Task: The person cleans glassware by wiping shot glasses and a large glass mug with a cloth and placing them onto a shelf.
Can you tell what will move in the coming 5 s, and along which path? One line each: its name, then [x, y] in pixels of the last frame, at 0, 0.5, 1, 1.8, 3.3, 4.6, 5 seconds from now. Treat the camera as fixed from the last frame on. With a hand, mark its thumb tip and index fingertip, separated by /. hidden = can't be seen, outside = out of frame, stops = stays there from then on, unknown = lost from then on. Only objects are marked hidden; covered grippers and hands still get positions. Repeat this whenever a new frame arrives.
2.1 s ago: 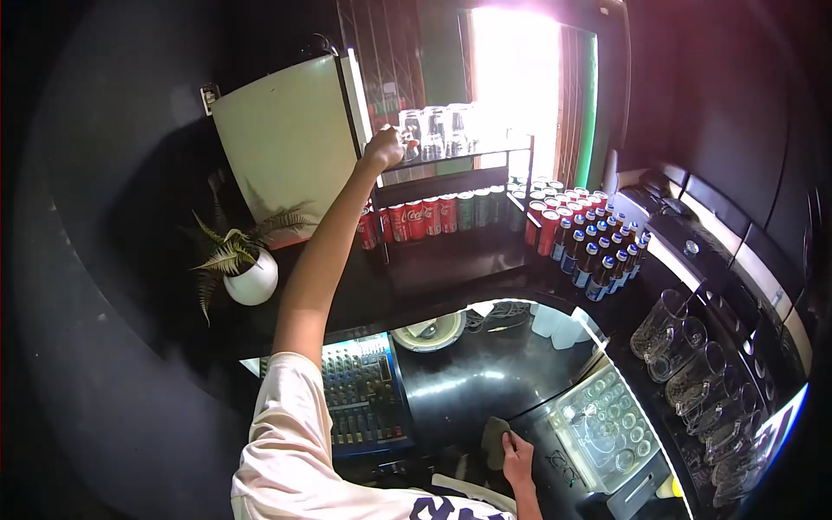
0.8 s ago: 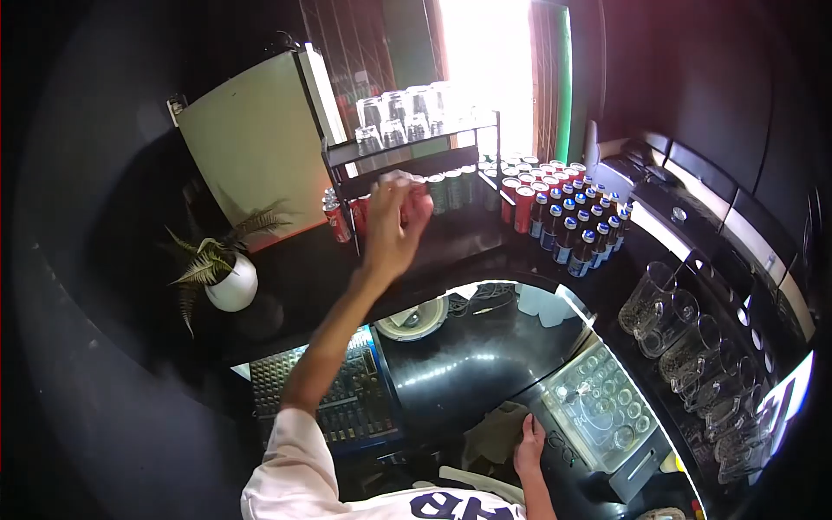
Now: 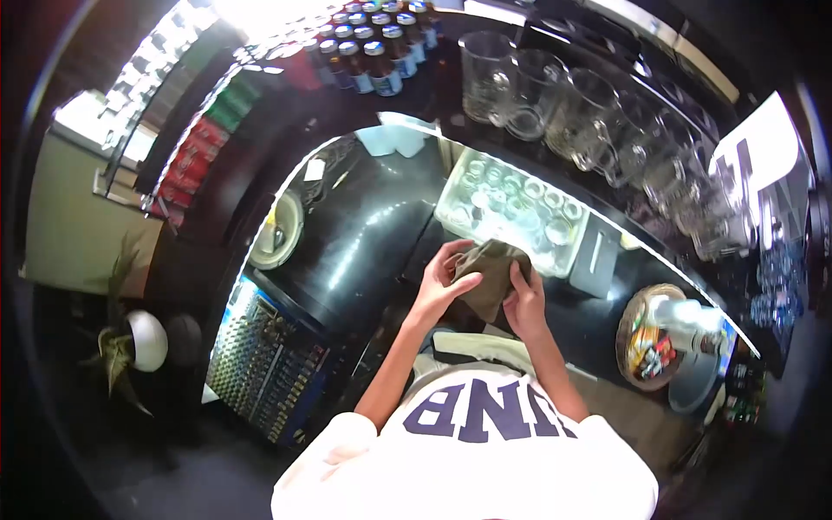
olive green cloth: [490, 276] [523, 282] [559, 307] [672, 371] [664, 376] [665, 374] [679, 378]
large glass mug: [723, 231] [723, 231] [723, 231] [723, 231] [731, 243] [726, 234] [717, 287]
left hand: [479, 276]/[472, 244] [513, 254]/[515, 248] [562, 281]/[565, 277] [747, 298]/[762, 279] [750, 271]/[750, 238] [746, 269]/[744, 239] [747, 307]/[746, 282]
right hand: [514, 268]/[505, 260] [537, 281]/[537, 272] [571, 314]/[556, 294] [681, 375]/[683, 364] [668, 377]/[670, 365] [671, 374]/[672, 363] [695, 382]/[692, 369]

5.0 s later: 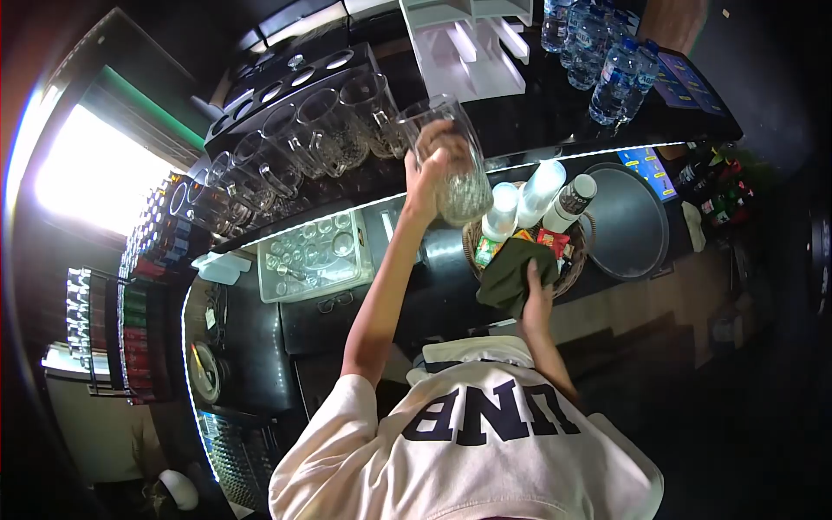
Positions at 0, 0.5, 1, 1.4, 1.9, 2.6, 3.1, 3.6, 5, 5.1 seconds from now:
olive green cloth: [512, 274] [409, 242] [337, 287] [313, 301] [297, 276] [320, 304] [333, 299] [372, 264] [320, 331] [327, 332]
large glass mug: [449, 161] [414, 269] [350, 298] [342, 297] [341, 309] [358, 299] [379, 301] [406, 309] [351, 304] [351, 305]
left hand: [439, 149]/[449, 123] [365, 245]/[405, 224] [280, 277]/[332, 253] [280, 276]/[327, 265] [277, 281]/[320, 266] [309, 270]/[349, 269] [334, 272]/[372, 277] [361, 269]/[395, 263] [300, 288]/[336, 282] [299, 291]/[334, 285]
right hand: [535, 262]/[535, 250] [410, 271]/[374, 234] [350, 307]/[322, 286] [324, 329]/[293, 319] [309, 291]/[281, 272] [323, 337]/[296, 327] [332, 333]/[319, 322] [370, 294]/[363, 268] [336, 364]/[315, 358] [340, 366]/[324, 351]

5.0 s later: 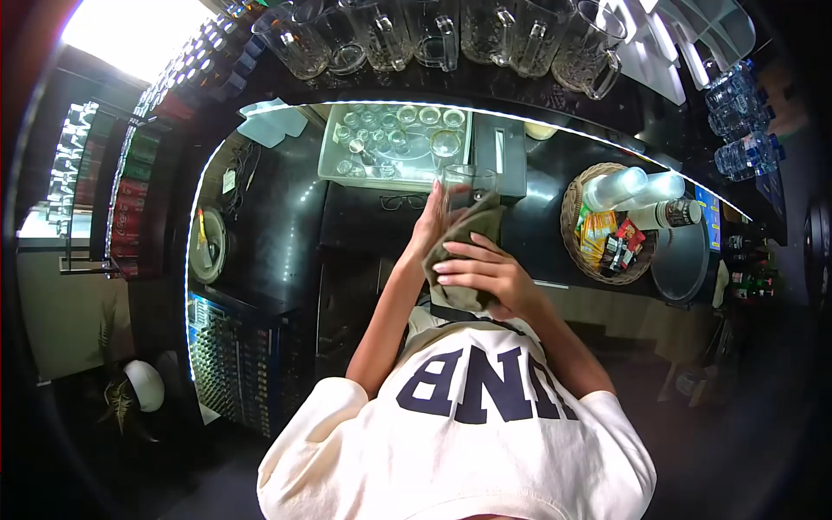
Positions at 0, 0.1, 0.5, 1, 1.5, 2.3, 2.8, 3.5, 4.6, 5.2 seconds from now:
olive green cloth: [464, 247] [468, 250] [452, 224] [469, 182] [480, 178] [535, 263] [604, 220] [623, 206] [539, 187] [576, 193]
large glass mug: [467, 218] [467, 219] [453, 219] [451, 230] [470, 229] [524, 212] [573, 226] [554, 229] [498, 221] [470, 193]
left hand: [433, 180]/[471, 189] [432, 184]/[468, 191] [421, 181]/[460, 187] [427, 179]/[459, 185] [446, 182]/[475, 184] [494, 166]/[534, 178] [556, 184]/[585, 189] [536, 191]/[564, 195] [478, 184]/[502, 176] [437, 166]/[483, 171]
right hand: [474, 294]/[447, 279] [473, 296]/[456, 272] [446, 280]/[426, 257] [456, 235]/[436, 207] [487, 209]/[470, 186] [533, 307]/[521, 280] [597, 250]/[591, 221] [624, 209]/[609, 192] [535, 234]/[523, 181] [606, 177]/[596, 173]

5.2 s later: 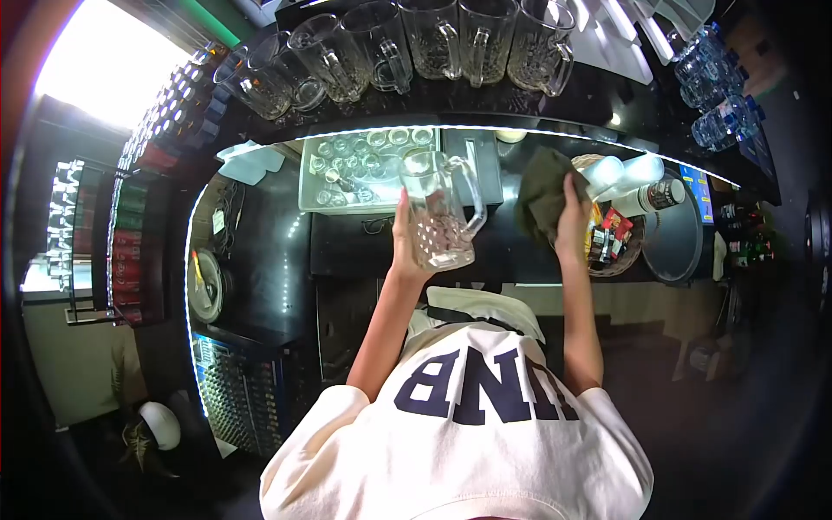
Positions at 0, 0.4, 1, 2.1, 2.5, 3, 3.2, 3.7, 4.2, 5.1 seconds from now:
olive green cloth: [546, 195] [487, 194] [506, 212] [472, 247] [514, 185] [515, 191] [479, 248] [485, 184] [494, 189] [443, 213]
large glass mug: [435, 212] [462, 215] [481, 234] [458, 220] [487, 247] [483, 243] [464, 217] [467, 242] [466, 245] [439, 251]
left hand: [400, 191]/[446, 189] [425, 191]/[469, 189] [458, 211]/[486, 210] [430, 204]/[468, 188] [472, 214]/[496, 200] [465, 216]/[491, 200] [436, 199]/[476, 190] [436, 210]/[476, 203] [444, 215]/[475, 206] [399, 225]/[431, 209]
right hand: [573, 174]/[564, 171] [490, 216]/[476, 208] [512, 244]/[496, 218] [484, 306]/[465, 285] [513, 239]/[502, 215] [515, 235]/[509, 210] [482, 312]/[465, 296] [485, 227]/[475, 202] [501, 223]/[482, 209] [461, 270]/[435, 255]

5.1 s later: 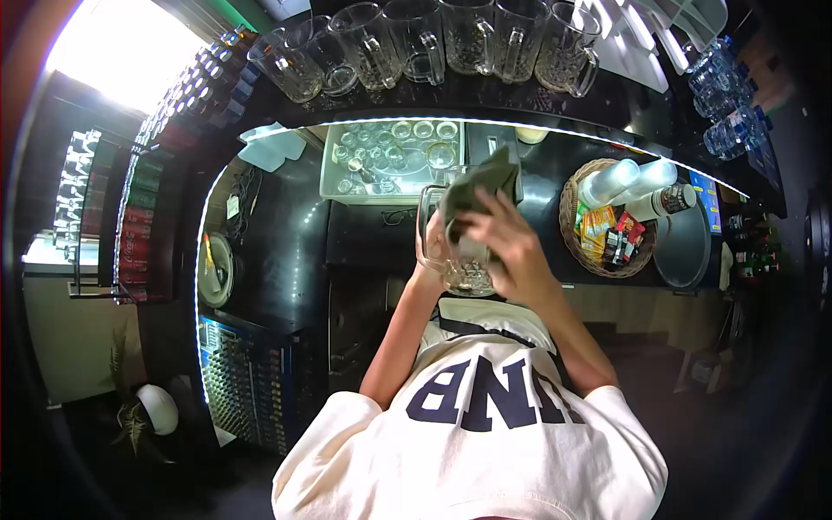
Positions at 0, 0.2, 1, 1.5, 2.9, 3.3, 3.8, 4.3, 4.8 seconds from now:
olive green cloth: [478, 195] [476, 227] [496, 169] [503, 177] [507, 263] [518, 256] [550, 223] [543, 230] [577, 174]
large glass mug: [468, 237] [469, 230] [480, 231] [480, 223] [508, 219] [518, 230] [552, 215] [524, 222] [516, 220]
left hand: [431, 208]/[461, 196] [438, 205]/[477, 203] [455, 190]/[488, 197] [457, 184]/[491, 187] [483, 188]/[512, 185] [499, 207]/[513, 195] [545, 250]/[532, 196] [508, 179]/[518, 182] [481, 168]/[510, 177]
right hand: [493, 252]/[470, 235] [501, 275]/[474, 266] [504, 211]/[495, 203] [517, 219]/[504, 201] [546, 226]/[513, 218] [523, 249]/[522, 225] [531, 232]/[543, 211] [518, 247]/[533, 221] [595, 185]/[569, 190]

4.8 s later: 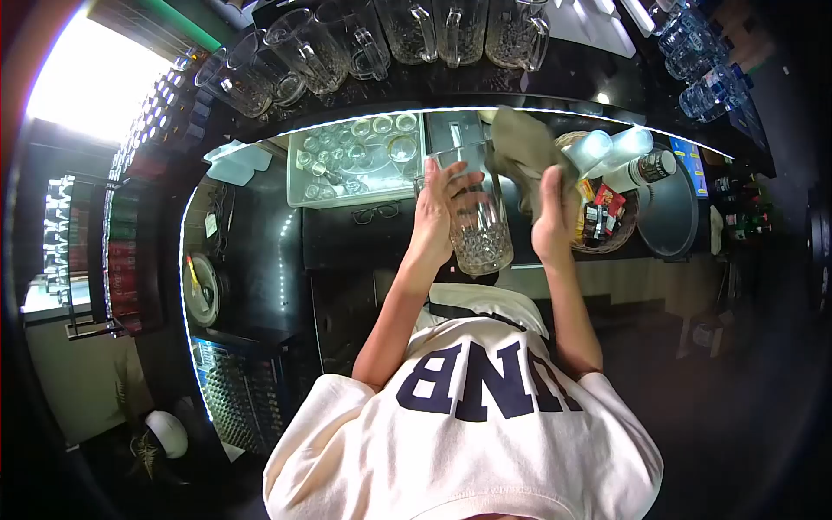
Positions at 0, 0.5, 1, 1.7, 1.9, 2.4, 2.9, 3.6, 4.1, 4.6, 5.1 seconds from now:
olive green cloth: [528, 156] [461, 221] [433, 225] [435, 199] [427, 153] [437, 200] [428, 239] [465, 212] [476, 154] [477, 237] [480, 179]
large glass mug: [473, 211] [443, 206] [415, 205] [429, 225] [438, 227] [427, 221] [405, 200] [432, 200] [468, 210] [434, 203] [450, 220]
left hand: [427, 161]/[464, 166] [396, 163]/[445, 164] [364, 167]/[424, 169] [376, 170]/[440, 175] [386, 173]/[441, 171] [370, 168]/[428, 175] [346, 163]/[418, 166] [384, 166]/[443, 171] [439, 175]/[478, 177] [410, 189]/[440, 177] [450, 219]/[449, 176]
right hand: [549, 166]/[522, 174] [484, 271]/[468, 265] [456, 280]/[438, 277] [458, 245]/[445, 231] [442, 207]/[424, 198] [459, 241]/[441, 227] [452, 302]/[435, 297] [479, 247]/[463, 229] [493, 183]/[474, 174] [500, 265]/[477, 251] [491, 197]/[471, 184]

